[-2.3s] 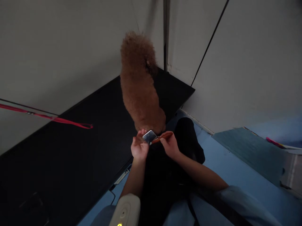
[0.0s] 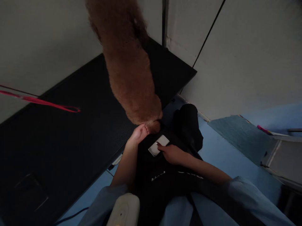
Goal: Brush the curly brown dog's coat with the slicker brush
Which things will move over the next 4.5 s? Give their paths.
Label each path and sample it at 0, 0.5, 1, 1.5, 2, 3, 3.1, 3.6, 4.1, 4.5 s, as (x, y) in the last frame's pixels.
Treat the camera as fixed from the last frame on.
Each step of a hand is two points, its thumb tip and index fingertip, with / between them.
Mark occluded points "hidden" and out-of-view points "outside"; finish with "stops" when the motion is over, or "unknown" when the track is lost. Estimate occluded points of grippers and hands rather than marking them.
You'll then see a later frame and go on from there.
slicker brush with orange handle: (159, 146) (159, 131) (156, 123) (166, 137) (151, 128) (157, 126) (167, 131) (151, 128) (164, 144) (160, 134)
curly brown dog: (128, 66) (126, 62) (123, 61) (127, 65) (127, 67) (127, 65) (127, 65) (125, 66) (123, 66) (120, 67)
left hand: (146, 123)/(146, 124) (146, 122)/(145, 125) (150, 124)/(153, 121) (148, 123)/(153, 121) (148, 127)/(151, 126) (150, 126)/(153, 125) (150, 126)/(153, 124) (145, 126)/(149, 127) (150, 127)/(155, 124) (150, 125)/(158, 122)
right hand: (161, 148)/(154, 143) (166, 138)/(160, 130) (165, 134)/(159, 126) (167, 138)/(161, 131) (165, 138)/(158, 130) (168, 137)/(161, 129) (170, 136)/(163, 128) (166, 141)/(157, 131) (168, 146)/(159, 136) (170, 141)/(163, 133)

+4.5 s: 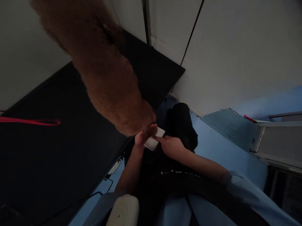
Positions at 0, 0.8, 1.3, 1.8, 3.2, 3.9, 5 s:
slicker brush with orange handle: (155, 139) (145, 132) (133, 138) (133, 132) (128, 140) (131, 119) (127, 133)
curly brown dog: (104, 72) (111, 78) (111, 77) (110, 72) (111, 75) (108, 69) (108, 71)
left hand: (143, 130)/(152, 126) (125, 108)/(99, 94) (125, 91)/(113, 78) (138, 89)/(134, 92) (129, 78)/(127, 80) (134, 83)/(131, 86) (126, 87)/(127, 88)
right hand: (166, 144)/(158, 137) (153, 143)/(146, 134) (135, 144)/(137, 147) (121, 141)/(128, 143) (121, 145)/(126, 148) (120, 139)/(125, 142) (120, 137)/(127, 141)

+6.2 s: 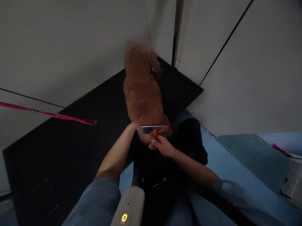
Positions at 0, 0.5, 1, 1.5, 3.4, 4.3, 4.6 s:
slicker brush with orange handle: (155, 132) (148, 161) (151, 135) (145, 152) (154, 144) (198, 134) (188, 144)
curly brown dog: hidden (149, 105) (147, 102) (145, 109) (144, 107) (143, 99) (139, 111)
right hand: (151, 151)/(153, 153) (144, 162)/(147, 166) (138, 153)/(141, 153) (139, 154)/(141, 156) (156, 153)/(156, 150) (200, 145)/(195, 139) (187, 152)/(187, 150)

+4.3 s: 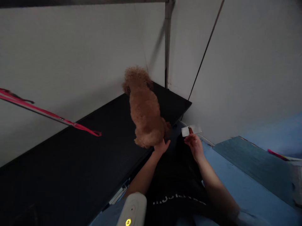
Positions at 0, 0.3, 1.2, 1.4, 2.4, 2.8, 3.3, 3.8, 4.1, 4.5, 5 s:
slicker brush with orange handle: (191, 131) (185, 145) (124, 151) (113, 142) (116, 150) (124, 164) (119, 145) (123, 154) (125, 158) (116, 145) (120, 153)
curly brown dog: (144, 110) (142, 116) (132, 104) (131, 101) (129, 104) (134, 108) (132, 107) (131, 105) (129, 106) stops
left hand: (169, 139)/(166, 136) (157, 124)/(166, 126) (82, 148)/(76, 151) (71, 152)/(65, 153) (72, 151)/(68, 153) (83, 155)/(82, 157) (83, 152)/(84, 151) (73, 153)/(77, 152) (66, 157)/(73, 152) (63, 161)/(66, 155) (62, 163)/(65, 158)
right hand: (193, 138)/(189, 136) (185, 151)/(185, 151) (121, 154)/(124, 156) (120, 149)/(120, 152) (120, 157)/(121, 157) (123, 168)/(124, 171) (122, 158)/(123, 160) unknown

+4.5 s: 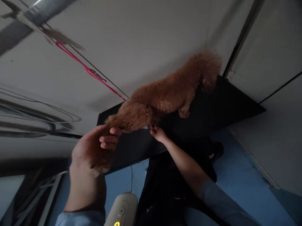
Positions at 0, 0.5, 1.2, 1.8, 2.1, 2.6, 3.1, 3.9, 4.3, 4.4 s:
slicker brush with orange handle: (150, 127) (151, 134) (152, 130) (154, 133) (154, 136) (149, 134) (151, 125) (146, 136) (144, 127) (141, 139)
left hand: (108, 131)/(108, 130) (107, 133)/(107, 132) (108, 131)/(108, 129) (108, 131)/(109, 129) (109, 131)/(110, 129) (113, 127)/(113, 126) (116, 123)/(117, 121) (119, 122)/(123, 119) (119, 120)/(123, 117) (119, 120)/(123, 116)
right hand: (150, 137)/(150, 139) (151, 138)/(150, 140) (150, 136)/(152, 139) (151, 135)/(154, 139) (150, 133)/(153, 137) (146, 137)/(147, 140) (149, 133)/(149, 137) (148, 135)/(148, 138) (141, 136)/(142, 138) (139, 138)/(140, 139)

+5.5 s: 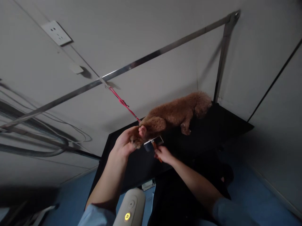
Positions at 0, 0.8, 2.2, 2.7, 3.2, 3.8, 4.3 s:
slicker brush with orange handle: (154, 145) (162, 129) (164, 132) (183, 127) (175, 136) (181, 134) (177, 136)
curly brown dog: (172, 114) (172, 113) (170, 117) (170, 120) (170, 121) (169, 123) (168, 124)
left hand: (140, 129)/(142, 126) (140, 134)/(138, 133) (145, 143)/(142, 142) (148, 148)/(144, 148) (153, 151)/(148, 154) (158, 153)/(153, 157) (152, 157)/(153, 155)
right hand: (154, 147)/(153, 149) (169, 138)/(167, 136) (177, 134)/(179, 136) (182, 134)/(185, 137) (179, 137)/(183, 140) (181, 138)/(184, 140) (182, 139)/(186, 143)

